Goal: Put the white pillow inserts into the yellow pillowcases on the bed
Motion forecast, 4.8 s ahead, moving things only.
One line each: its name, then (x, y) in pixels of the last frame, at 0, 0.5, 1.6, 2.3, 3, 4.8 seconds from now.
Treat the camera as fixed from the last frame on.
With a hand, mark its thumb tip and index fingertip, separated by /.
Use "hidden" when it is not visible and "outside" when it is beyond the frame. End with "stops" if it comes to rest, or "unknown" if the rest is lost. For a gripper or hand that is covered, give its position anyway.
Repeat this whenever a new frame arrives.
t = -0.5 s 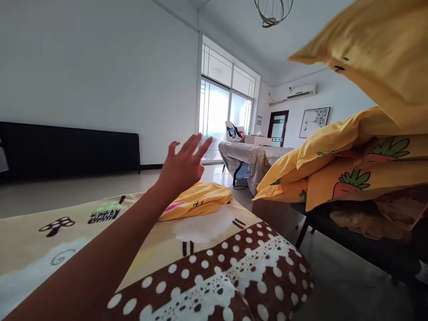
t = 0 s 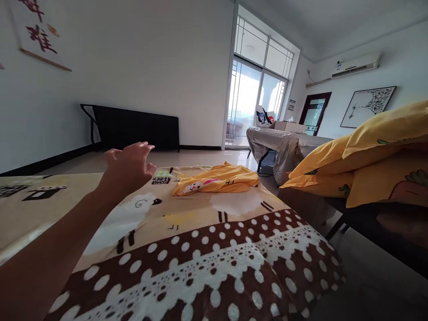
yellow rabbit-print pillowcase: (214, 181) (214, 181) (199, 180) (176, 213) (169, 211) (154, 216)
left hand: (151, 162)/(155, 151) (151, 195)/(155, 201) (151, 204)/(154, 200) (129, 214)/(136, 213) (187, 227)/(192, 211) (82, 206)/(74, 215)

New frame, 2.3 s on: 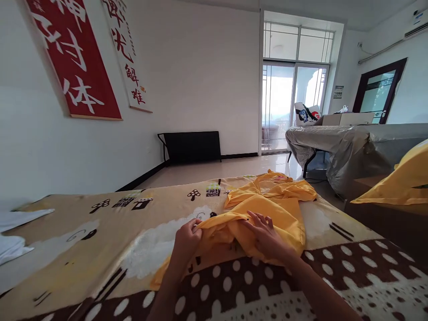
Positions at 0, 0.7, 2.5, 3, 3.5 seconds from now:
yellow rabbit-print pillowcase: (237, 232) (232, 231) (220, 237) (218, 237) (204, 224)
left hand: (198, 230)/(203, 229) (252, 251)/(253, 232) (166, 223)/(162, 230) (152, 235)/(159, 230) (132, 219)/(133, 208)
right hand: (263, 239)/(241, 221) (250, 223)/(252, 233) (296, 193)/(296, 198) (299, 189)/(298, 190) (311, 185)/(308, 184)

